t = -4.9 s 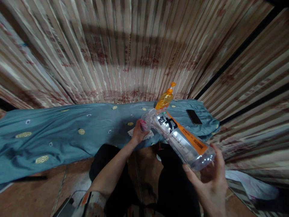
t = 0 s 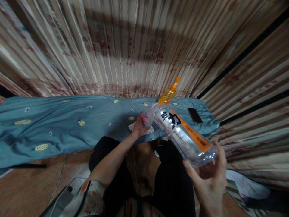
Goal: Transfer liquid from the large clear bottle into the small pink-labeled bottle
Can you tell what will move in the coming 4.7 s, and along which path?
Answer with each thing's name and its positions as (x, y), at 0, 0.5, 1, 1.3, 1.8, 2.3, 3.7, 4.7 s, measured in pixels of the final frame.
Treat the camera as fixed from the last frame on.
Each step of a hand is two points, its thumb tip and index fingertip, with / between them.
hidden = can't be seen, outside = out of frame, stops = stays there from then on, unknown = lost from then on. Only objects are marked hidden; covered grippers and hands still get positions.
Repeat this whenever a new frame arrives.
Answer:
right hand: (179, 157)/(212, 142) (179, 157)/(212, 141) (180, 156)/(214, 143) (179, 156)/(211, 143) (179, 157)/(206, 145) (181, 156)/(209, 144) (180, 158)/(216, 143) (179, 158)/(218, 143)

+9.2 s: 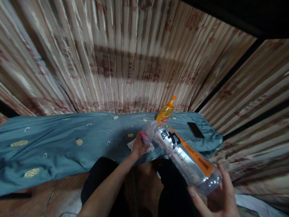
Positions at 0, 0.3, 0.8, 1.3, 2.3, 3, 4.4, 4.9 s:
right hand: (188, 181)/(222, 166) (188, 182)/(221, 166) (184, 181)/(220, 163) (184, 182)/(221, 161) stops

